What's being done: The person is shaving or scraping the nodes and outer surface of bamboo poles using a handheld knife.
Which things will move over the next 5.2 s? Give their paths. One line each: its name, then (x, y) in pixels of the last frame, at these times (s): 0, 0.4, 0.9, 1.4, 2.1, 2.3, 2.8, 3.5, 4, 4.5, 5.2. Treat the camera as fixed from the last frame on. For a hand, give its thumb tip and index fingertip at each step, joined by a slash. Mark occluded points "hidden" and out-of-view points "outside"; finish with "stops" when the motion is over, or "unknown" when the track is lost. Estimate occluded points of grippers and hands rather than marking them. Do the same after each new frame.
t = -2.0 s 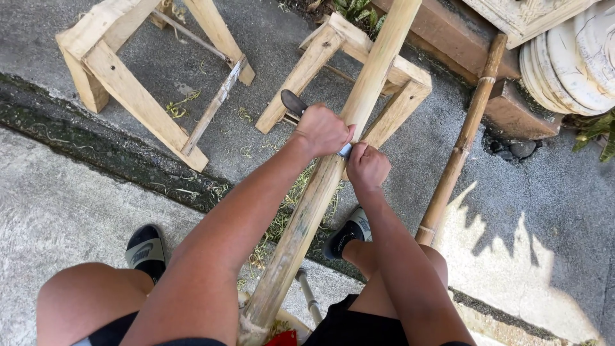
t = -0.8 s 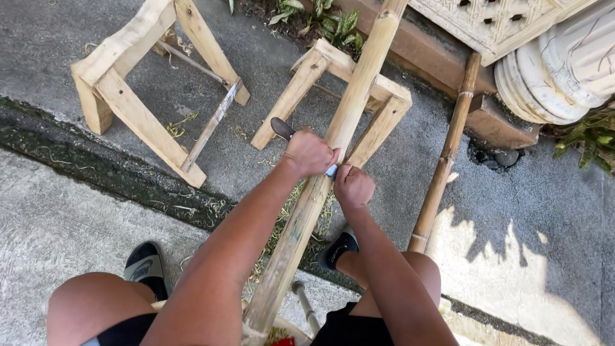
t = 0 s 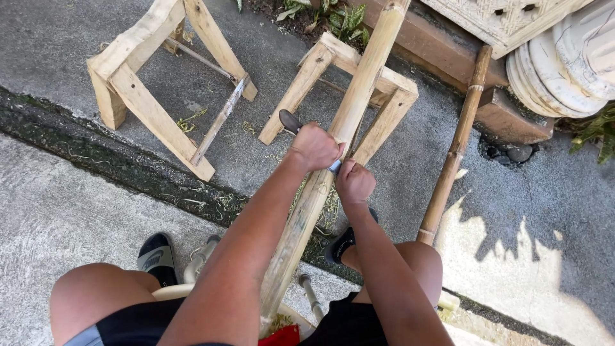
knife with dark wooden handle: (326, 157) (316, 175) (313, 174) (305, 178) (299, 180) (303, 180) (306, 185) (304, 183) (302, 182) (300, 178) (296, 180)
left hand: (342, 149)/(314, 160) (333, 165)/(305, 177) (328, 162)/(300, 178) (321, 168)/(292, 183) (313, 176)/(287, 185) (320, 171)/(291, 177) (310, 172)/(289, 177) (301, 180)/(288, 185) (308, 171)/(283, 182) (308, 170)/(284, 182) (304, 176)/(280, 184)
right hand: (352, 158)/(347, 174) (342, 177)/(340, 189) (341, 172)/(337, 188) (334, 177)/(330, 192) (310, 199)/(318, 203) (309, 195)/(319, 196) (318, 188)/(324, 199) (325, 180)/(321, 191) (326, 173)/(327, 188) (327, 172)/(325, 192) (323, 172)/(321, 188)

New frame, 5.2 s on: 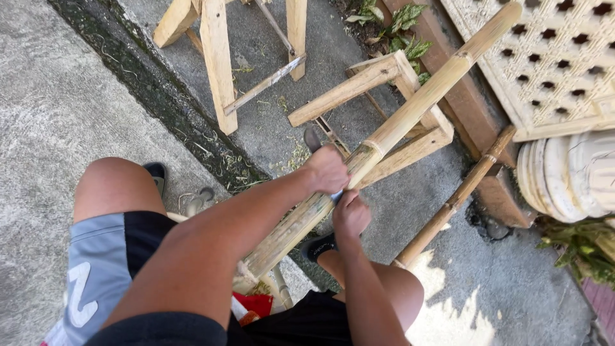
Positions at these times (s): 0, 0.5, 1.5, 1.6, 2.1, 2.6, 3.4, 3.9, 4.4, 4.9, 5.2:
knife with dark wooden handle: (332, 185) (332, 186) (329, 197) (327, 196) (318, 205) (313, 207) (307, 222) (304, 221) (307, 221) (307, 224) (303, 225)
left hand: (344, 184)/(320, 183) (341, 182)/(320, 183) (333, 190)/(318, 190) (332, 194)/(318, 194) (323, 199)/(304, 198) (317, 201)/(302, 198) (314, 209)/(298, 208) (312, 210)/(298, 209) (313, 211)/(296, 210) (309, 214)/(300, 210) (309, 215)/(297, 213)
right hand: (358, 187)/(347, 200) (356, 187)/(347, 204) (353, 199)/(340, 214) (353, 198)/(340, 214) (345, 208)/(332, 222) (340, 210)/(330, 222) (330, 221)/(323, 233) (309, 240)/(317, 236) stops

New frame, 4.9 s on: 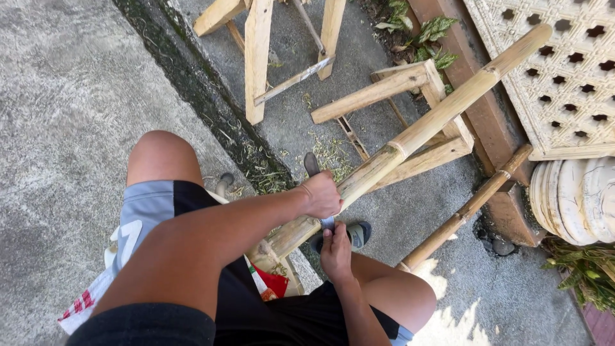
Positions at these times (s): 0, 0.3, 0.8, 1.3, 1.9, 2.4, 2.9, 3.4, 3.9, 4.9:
knife with dark wooden handle: (326, 214) (322, 215) (320, 215) (322, 215) (315, 219) (320, 218) (317, 220) (314, 227) (312, 224) (306, 227)
left hand: (330, 205)/(321, 201) (329, 206)/(318, 203) (322, 208)/(312, 204) (325, 207)/(312, 204) (320, 212)/(311, 210) (320, 208)/(312, 204) (316, 215)/(305, 210) (313, 215)/(306, 212) (317, 216)/(309, 215) (309, 220)/(303, 215)
right hand: (329, 229)/(332, 227) (326, 229)/(330, 226) (322, 231)/(325, 228) (323, 233)/(325, 230) (319, 234)/(323, 234) (322, 234)/(325, 230) (318, 239)/(321, 235) (316, 241)/(320, 236) (314, 238)/(318, 237) (309, 244)/(314, 238)

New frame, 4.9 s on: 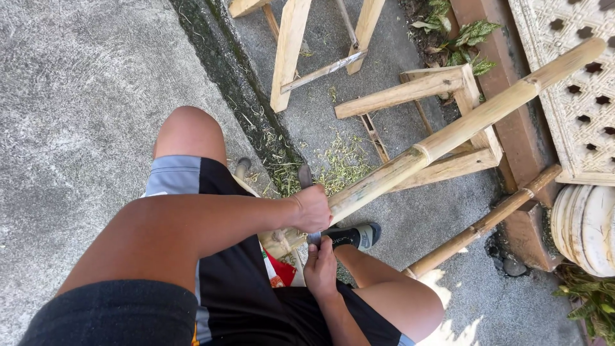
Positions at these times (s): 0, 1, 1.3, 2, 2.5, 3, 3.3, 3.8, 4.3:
knife with dark wooden handle: (312, 229) (309, 231) (305, 232) (311, 229) (296, 236) (295, 233) (318, 223) (309, 227) (318, 228)
left hand: (317, 222)/(311, 217) (313, 221)/(306, 218) (307, 223)/(300, 217) (313, 223)/(303, 215) (301, 227)/(294, 219) (296, 228)/(288, 221) (316, 215)/(311, 208) (307, 222)/(306, 214) (319, 221)/(310, 214)
right hand: (313, 246)/(319, 241) (309, 247)/(314, 245) (305, 250)/(314, 239) (311, 245)/(314, 241) (300, 249)/(304, 241) (297, 249)/(300, 247) (318, 236)/(321, 238) (310, 241)/(314, 238) (319, 246)/(322, 246)

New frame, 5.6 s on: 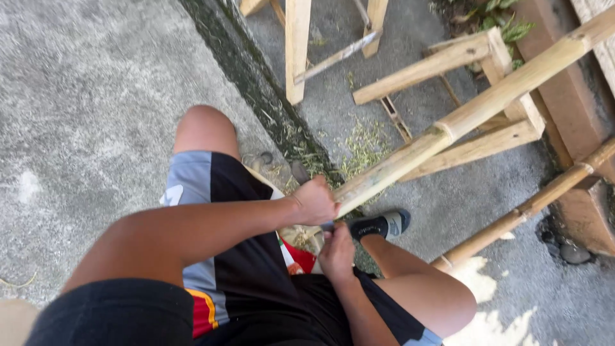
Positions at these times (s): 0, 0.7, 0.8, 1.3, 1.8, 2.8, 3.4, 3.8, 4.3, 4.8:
knife with dark wooden handle: (324, 218) (306, 231) (311, 224) (307, 228) (303, 230) (501, 170) (504, 170) (468, 160) (464, 150) (451, 133)
pale scraped bamboo pole: (445, 132) (445, 132) (445, 132) (445, 132) (445, 132) (449, 146) (442, 147) (439, 146) (451, 151) (447, 145)
left hand: (329, 211)/(317, 204) (301, 226)/(298, 215) (309, 223)/(296, 213) (317, 220)/(294, 217) (316, 218)/(292, 222) (423, 186)/(401, 155) (432, 150)/(414, 144) (384, 166)/(360, 180) (394, 202)/(366, 190) (394, 204)/(364, 191)
right hand: (328, 237)/(331, 235) (315, 243)/(319, 234) (314, 241)/(319, 235) (314, 242)/(320, 235) (317, 247)/(321, 237) (486, 182)/(479, 186) (491, 180)/(484, 184) (463, 174)/(452, 177) (462, 158)/(452, 176) (451, 141)/(458, 156)

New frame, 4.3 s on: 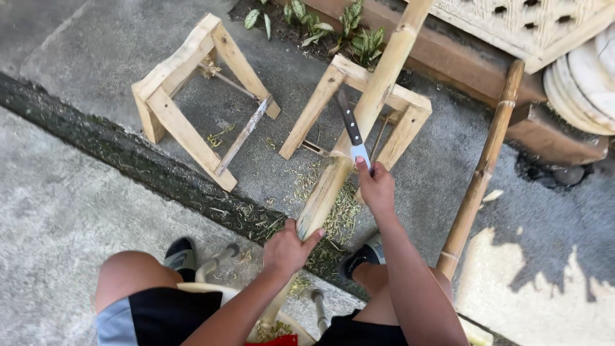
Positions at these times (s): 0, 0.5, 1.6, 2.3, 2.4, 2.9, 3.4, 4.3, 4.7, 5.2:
knife with dark wooden handle: (358, 149) (340, 141) (337, 151) (340, 149) (340, 148) (340, 146) (340, 149) (340, 150) (340, 149) (348, 144)
left hand: (321, 231)/(296, 232) (320, 235)/(295, 234) (356, 139)/(326, 151) (348, 130)/(323, 152) (348, 128)/(324, 150) (348, 128)/(325, 149) (348, 124)/(327, 145) (346, 130)/(324, 151) (346, 130)/(325, 152) (358, 127)/(332, 146)
right hand: (359, 158)/(366, 176) (342, 149)/(360, 155) (348, 150)/(356, 158) (363, 140)/(366, 160) (363, 141)/(366, 163) (364, 140)/(367, 164) (363, 140)/(366, 161) (362, 139)/(367, 165) (361, 141)/(366, 166) (374, 140)/(374, 161)

